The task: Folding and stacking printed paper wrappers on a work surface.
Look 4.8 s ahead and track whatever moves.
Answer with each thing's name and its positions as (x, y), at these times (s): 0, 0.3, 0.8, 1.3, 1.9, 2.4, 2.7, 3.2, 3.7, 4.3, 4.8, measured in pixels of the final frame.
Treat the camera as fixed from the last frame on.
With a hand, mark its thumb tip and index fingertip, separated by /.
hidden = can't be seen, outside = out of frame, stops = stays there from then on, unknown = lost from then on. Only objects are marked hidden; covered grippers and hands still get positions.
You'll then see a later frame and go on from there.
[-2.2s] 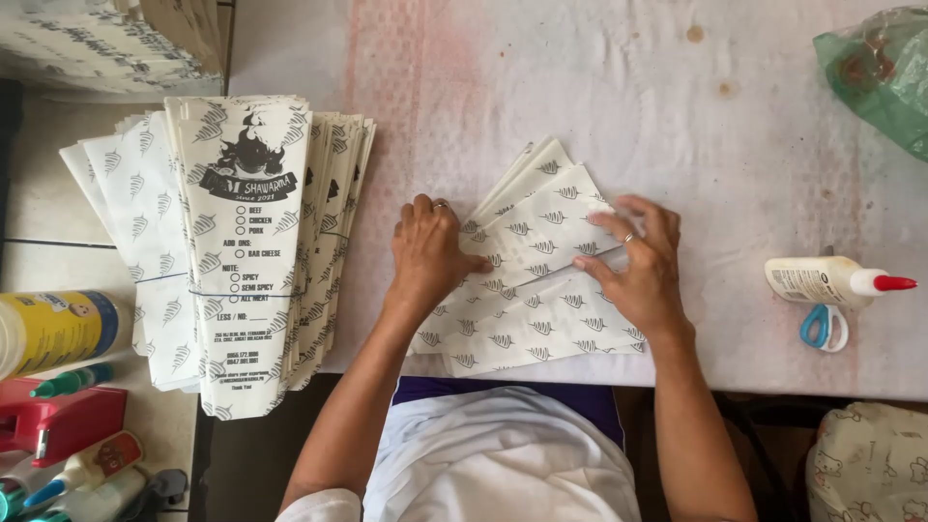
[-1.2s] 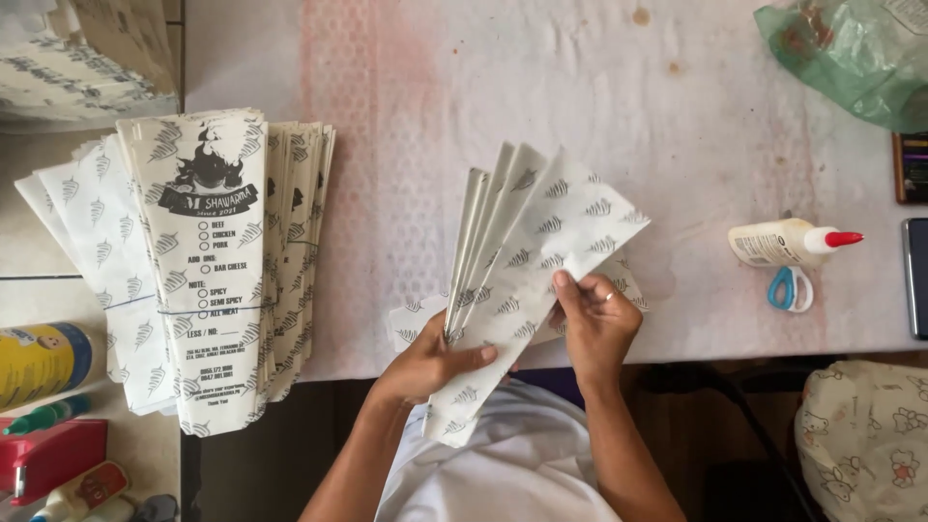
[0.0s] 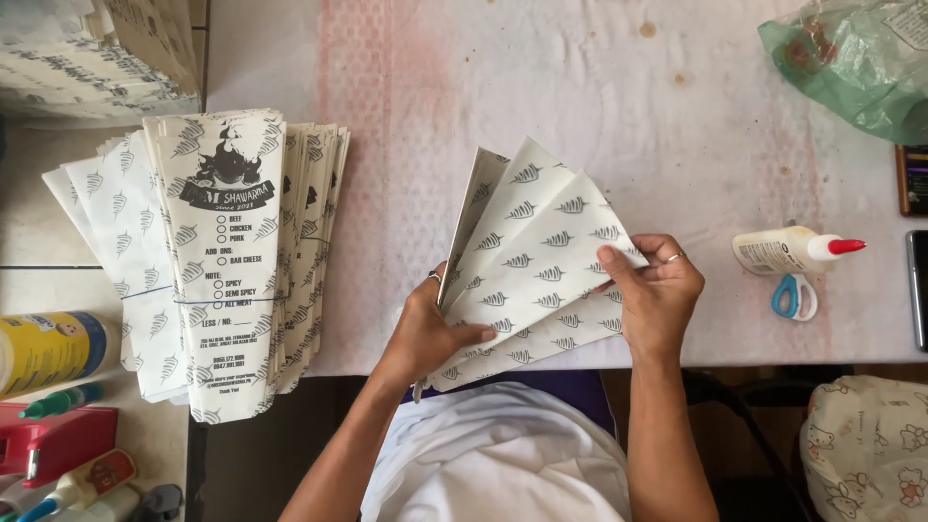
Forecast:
stack of cream leaf-print wrappers: (493, 246) (464, 184) (432, 192) stops
loose stack of folded leaf-print wrappers: (536, 336) (536, 336) (536, 336) (536, 336) (536, 336) (536, 336) (536, 336) (536, 336) (536, 336) (515, 310) (553, 241)
thin leaf-print paper wrapper: (536, 276) (537, 267) (542, 263) (543, 289) (616, 299) (526, 306) hidden hidden hidden hidden hidden
thin leaf-print paper wrapper: hidden hidden hidden hidden hidden (413, 182) (563, 265) (678, 310) (541, 305) hidden hidden
left hand: (498, 340)/(466, 273) (435, 245)/(423, 231) (522, 317)/(519, 278) (506, 276)/(498, 281) (491, 280)/(477, 282) (360, 228)/(347, 234) (502, 310)/(486, 298) (476, 289)/(473, 293) (388, 289)/(393, 292) (511, 356)/(492, 279) (528, 374)/(494, 391)
right hand: (604, 249)/(625, 245) (654, 249)/(651, 249) (644, 257)/(640, 255) (638, 264)/(648, 240) (728, 302)/(736, 292) (642, 297)/(607, 308) (633, 270)/(668, 209) (857, 297)/(856, 301) (643, 286)/(641, 280) (557, 321)/(543, 259) (601, 271)/(612, 257)

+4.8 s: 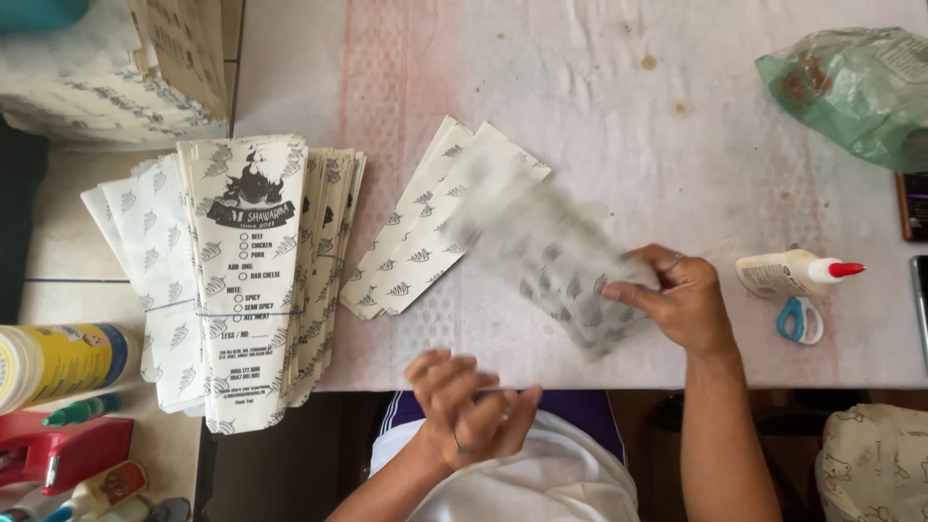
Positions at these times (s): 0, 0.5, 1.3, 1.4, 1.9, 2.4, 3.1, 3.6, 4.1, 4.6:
loose stack of folded leaf-print wrappers: (558, 261) (556, 275) (562, 284) (560, 288) (553, 288) (557, 285) (559, 277) (501, 310) (481, 321) (533, 330)
left hand: (535, 389)/(501, 405) (551, 302)/(527, 290) (515, 290)/(470, 229) (514, 294)/(471, 232) (517, 276)/(503, 296) (531, 279)/(500, 286) (529, 280)/(453, 232) (447, 311)/(412, 297) (499, 309)/(486, 289) (423, 268)/(382, 243)
right hand: (606, 291)/(617, 278) (565, 292)/(583, 273) (591, 281)/(605, 261) (585, 285)/(603, 262) (578, 285)/(588, 270) (577, 287)/(595, 267) (560, 286)/(577, 244) (586, 332)/(583, 307) (547, 315)/(527, 291) (545, 267)/(533, 242)

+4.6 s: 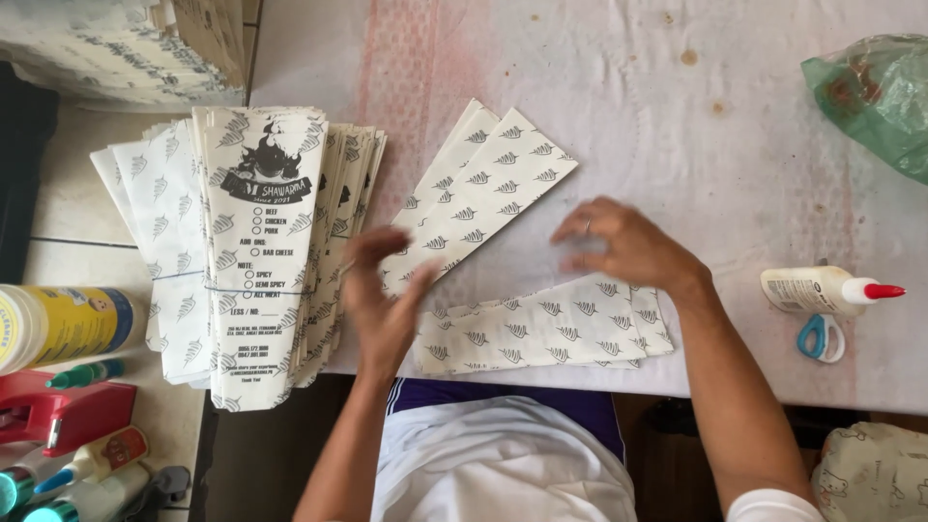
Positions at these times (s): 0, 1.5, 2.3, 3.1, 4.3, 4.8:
thin leaf-print paper wrapper: hidden (597, 261) (592, 273) (621, 313) (554, 362) (560, 367)
left hand: (441, 261)/(401, 232) (545, 287)/(534, 273) (444, 238)/(430, 236) (558, 331)/(526, 319) (472, 254)/(445, 215) (443, 230)/(442, 222)
right hand: (565, 268)/(554, 241) (661, 265)/(704, 256) (751, 300)/(770, 291) (707, 306)/(734, 303) (655, 368)/(627, 368) (646, 332)/(628, 315)

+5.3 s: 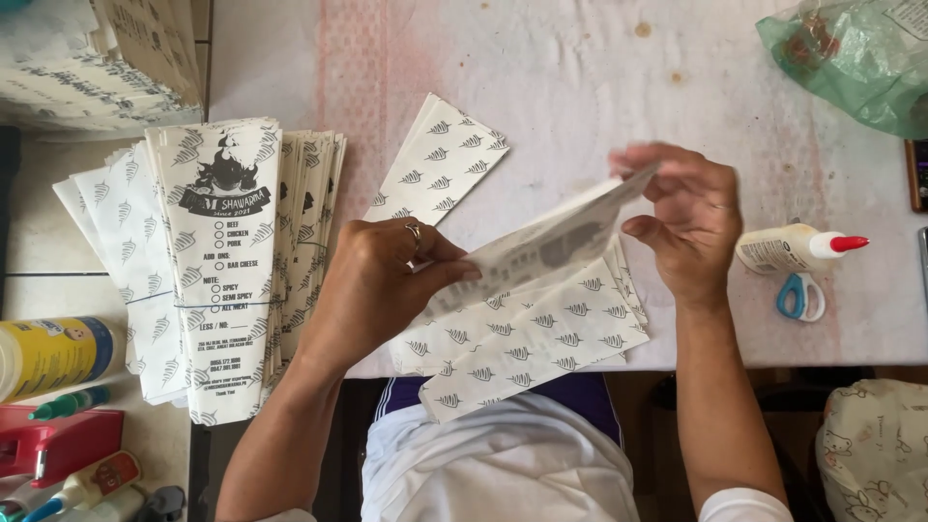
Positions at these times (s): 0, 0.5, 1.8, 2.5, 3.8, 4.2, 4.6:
thin leaf-print paper wrapper: (529, 254) (545, 302) (543, 287) hidden (517, 301) hidden hidden
thin leaf-print paper wrapper: hidden hidden hidden hidden (489, 170) (560, 249) (586, 264)
left hand: (473, 274)/(463, 265) (506, 326)/(482, 309) (491, 325)/(469, 313) (494, 336)/(500, 333) (442, 240)/(436, 251) (467, 259)/(439, 280) (490, 294)/(451, 286)
right hand: (622, 224)/(668, 163) (630, 296)/(654, 278) (636, 290)/(671, 245) unknown

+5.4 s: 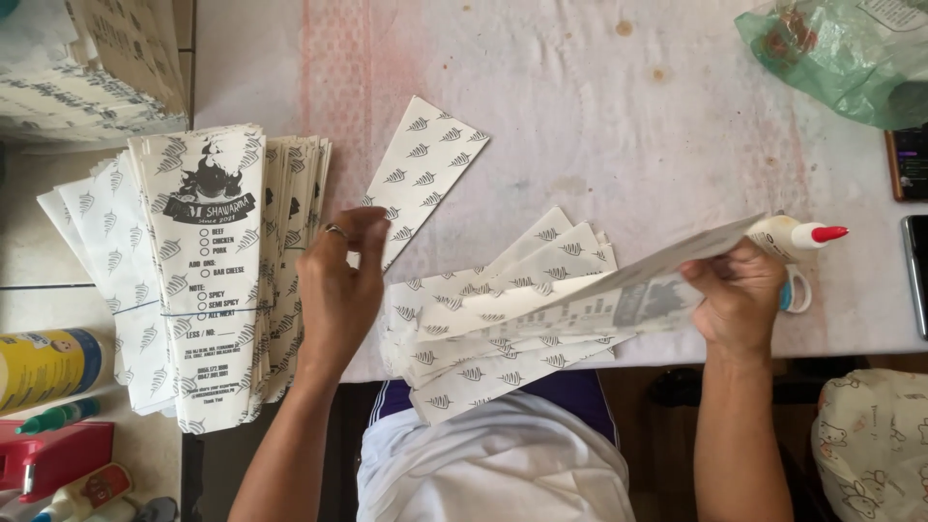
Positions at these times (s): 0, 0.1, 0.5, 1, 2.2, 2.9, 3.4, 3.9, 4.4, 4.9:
stack of cream leaf-print wrappers: (409, 188) (409, 188) (409, 188) (409, 188) (440, 166) hidden hidden hidden hidden hidden
thin leaf-print paper wrapper: (587, 304) (564, 301) (549, 293) (724, 232) (506, 307) hidden hidden hidden hidden hidden
thin leaf-print paper wrapper: hidden hidden hidden hidden hidden (644, 301) (569, 328) (537, 312) (541, 306) (680, 266)
left hand: (390, 238)/(398, 224) (451, 279)/(443, 255) (497, 324)/(479, 317) (467, 312)/(470, 319) (414, 216)/(407, 231) (448, 285)/(443, 283) (392, 242)/(391, 228) (488, 323)/(483, 318) (491, 327)/(473, 311) (470, 303)/(483, 310)
right hand: (683, 263)/(697, 246) (659, 263)/(672, 246) (643, 283)/(673, 248) outside (636, 219)/(637, 175) (875, 275)/(868, 273) (677, 276)/(696, 254) (625, 289)/(642, 247) (627, 294)/(651, 270) (897, 259)/(873, 253)

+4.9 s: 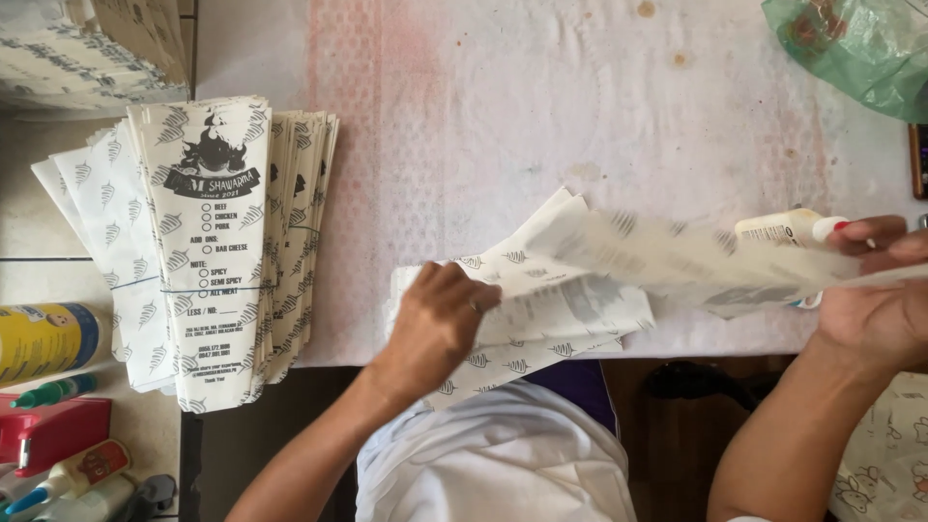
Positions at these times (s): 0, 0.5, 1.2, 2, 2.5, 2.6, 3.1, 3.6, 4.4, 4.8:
banded bundle of shawarma logo wrappers: (209, 251) (209, 251) (209, 251) (181, 248) (284, 161) (326, 119) (380, 82) (373, 104) (343, 134) (241, 222)
banded bundle of leaf-print wrappers: (116, 251) (116, 251) (116, 251) (116, 251) (116, 251) (116, 251) (137, 254) (131, 255) (89, 255) (103, 263)
thin leaf-print paper wrapper: (696, 261) (517, 289) (503, 293) (503, 293) hidden hidden hidden hidden hidden hidden
left hand: (483, 291)/(496, 299) (425, 355)/(387, 349) (277, 313)/(151, 264) (210, 290)/(145, 285) (141, 289)/(79, 291) (194, 291)/(107, 296) (186, 311)/(75, 283) (190, 289)/(123, 261) (121, 308)/(33, 272) (151, 283)/(100, 263)
right hand: (923, 261)/(897, 254) (640, 296)/(639, 295) (601, 286)/(587, 279) (162, 291)/(216, 271) (285, 184)/(306, 158) (322, 140)/(336, 111) (376, 93)/(397, 83) (365, 120)/(387, 102) (339, 151)/(362, 128) (234, 260)/(262, 213)

